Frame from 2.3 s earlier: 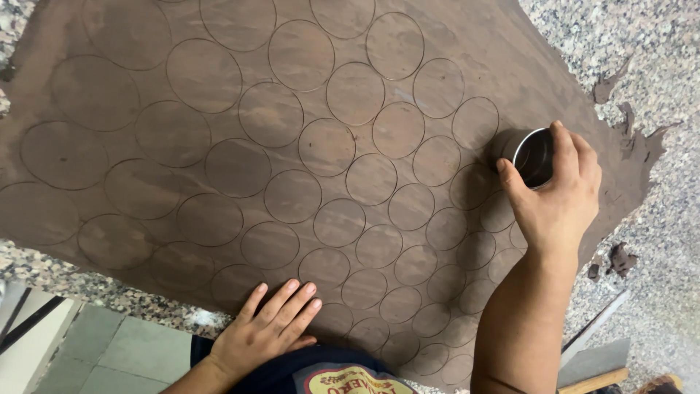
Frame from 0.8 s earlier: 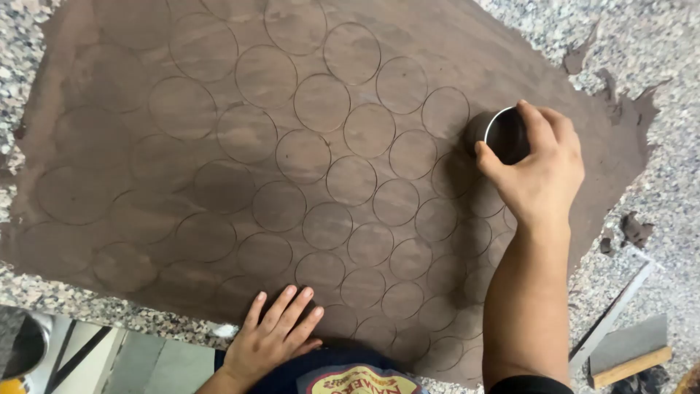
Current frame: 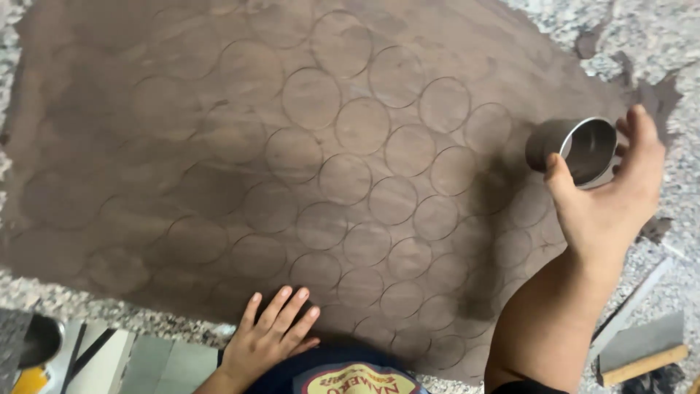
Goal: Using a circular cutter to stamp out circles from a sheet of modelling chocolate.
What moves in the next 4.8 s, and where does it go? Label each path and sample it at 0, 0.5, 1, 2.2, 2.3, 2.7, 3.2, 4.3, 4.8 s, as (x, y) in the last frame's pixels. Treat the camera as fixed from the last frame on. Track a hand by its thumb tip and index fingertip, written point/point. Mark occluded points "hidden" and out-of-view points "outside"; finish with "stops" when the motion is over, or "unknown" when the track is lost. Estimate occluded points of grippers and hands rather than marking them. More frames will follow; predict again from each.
round metal ring cutter: (571, 150) (533, 150) (533, 150) (535, 149) (535, 149) (534, 142) (566, 159) stops
left hand: (318, 338)/(316, 306) (315, 342)/(309, 311) (315, 342)/(309, 309) (313, 336)/(307, 304) (313, 336)/(307, 303) (311, 337)/(307, 306) (309, 336)/(304, 304) stops
right hand: (550, 163)/(640, 118) (516, 162)/(580, 118) (515, 162)/(576, 121) unknown

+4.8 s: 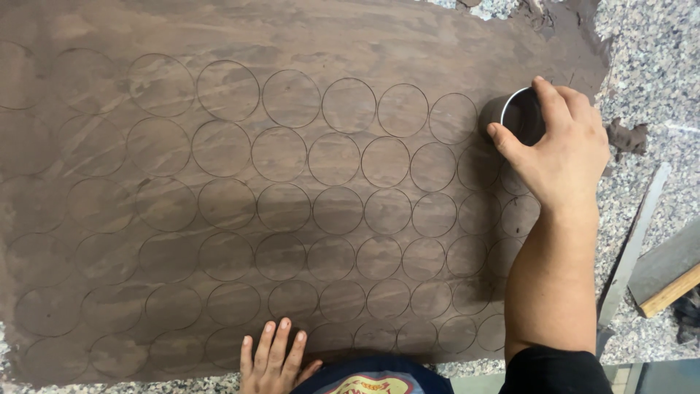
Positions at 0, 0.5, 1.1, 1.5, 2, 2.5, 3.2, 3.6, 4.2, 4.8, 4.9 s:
round metal ring cutter: (517, 117) (510, 111) (512, 132) (600, 104) (561, 124) (555, 127) (555, 129) (553, 129) (553, 129) (540, 124) (540, 125)
left hand: (319, 359)/(300, 332) (318, 356)/(301, 329) (306, 363)/(288, 334) (303, 364)/(284, 336) (309, 366)/(290, 338) (309, 366)/(291, 336) (308, 362)/(290, 333) (304, 360)/(285, 332) (297, 354)/(279, 328) stops
right hand: (497, 134)/(541, 88) (527, 91)/(566, 56) (496, 145)/(539, 100) (595, 129)/(646, 80) (540, 136)/(587, 98) (534, 140)/(581, 103) (543, 138)/(598, 94) unknown

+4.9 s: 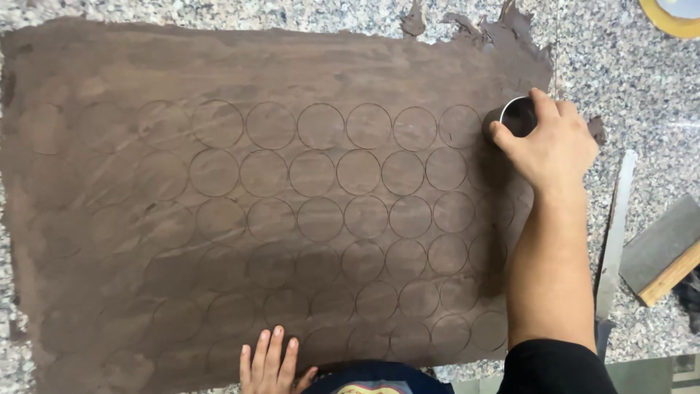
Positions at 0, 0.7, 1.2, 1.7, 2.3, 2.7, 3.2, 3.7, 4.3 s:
round metal ring cutter: (514, 120) (657, 157) outside outside (460, 345) (563, 297) (570, 296) (565, 296) (563, 286)
left hand: (313, 365)/(292, 339) (312, 378)/(289, 353) outside/(271, 385) outside/(281, 393) outside/(285, 385) (339, 371)/(321, 346) (317, 366)/(290, 338) unknown
right hand: (493, 128)/(537, 92) (635, 171)/(641, 138) (404, 354)/(353, 369) outside/(359, 364) (473, 361)/(471, 313) (545, 316)/(575, 283) (544, 300)/(617, 287) (535, 303)/(612, 284) (531, 293)/(610, 280)

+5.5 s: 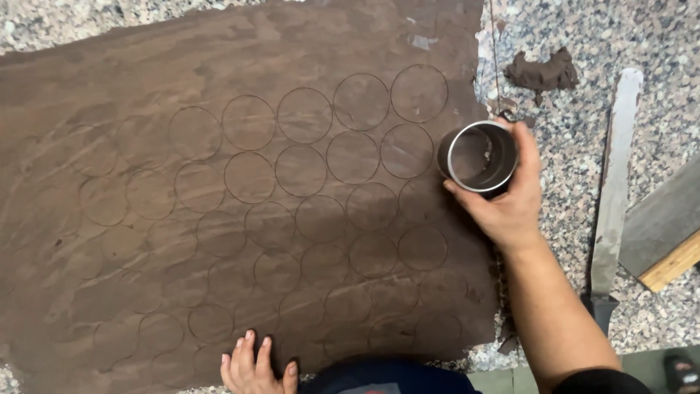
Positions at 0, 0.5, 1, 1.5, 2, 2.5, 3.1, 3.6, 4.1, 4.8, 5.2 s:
round metal ring cutter: (478, 156) (508, 232) (497, 231) (541, 265) (522, 277) (549, 272) (518, 315) (515, 308) (552, 299) (266, 331) outside
left hand: (293, 359)/(264, 337) (300, 351)/(273, 330) (301, 357)/(274, 334) (300, 351)/(274, 328) (307, 357)/(281, 331) (304, 354)/(279, 330) (303, 346)/(279, 317) (301, 342)/(276, 315) (282, 380)/(257, 349) outside outside
right hand: (452, 185)/(522, 127) (484, 254)/(563, 209) (470, 248)/(536, 212) (503, 285)/(589, 256) (494, 292)/(569, 264) (511, 293)/(596, 265) (490, 323)/(556, 302) (487, 319)/(554, 298) (509, 305)/(593, 299) (264, 352)/(279, 341) (15, 279)/(5, 266)

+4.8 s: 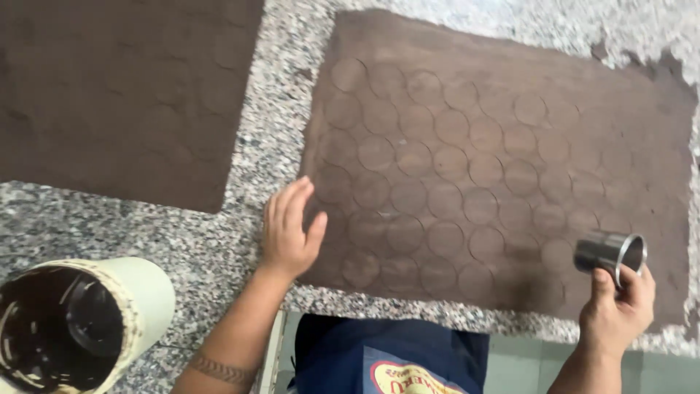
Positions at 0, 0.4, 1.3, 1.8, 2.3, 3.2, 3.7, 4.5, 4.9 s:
round metal ring cutter: (609, 257) (470, 121) (354, 11) (344, 12) (354, 3) (341, 7) (340, 6) (330, 7) (328, 6)
left hand: (326, 216)/(313, 188) (318, 76)/(316, 55) (296, 45)/(287, 20) (294, 46)/(281, 22) stops
right hand: (599, 273)/(611, 271) (470, 143)/(477, 132) (353, 39)/(358, 19) (350, 37)/(355, 21) (360, 27)/(368, 14) (348, 32)/(353, 18) (347, 31)/(352, 16) unknown

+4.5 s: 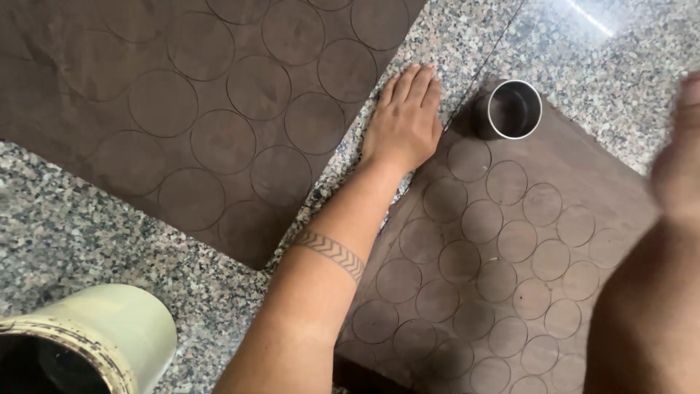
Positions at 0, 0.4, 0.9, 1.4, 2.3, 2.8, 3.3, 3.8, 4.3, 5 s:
round metal ring cutter: (507, 111) (507, 108) (507, 105) (546, 97) (545, 136) (544, 136) (547, 137) (546, 141) (574, 135) (620, 124)

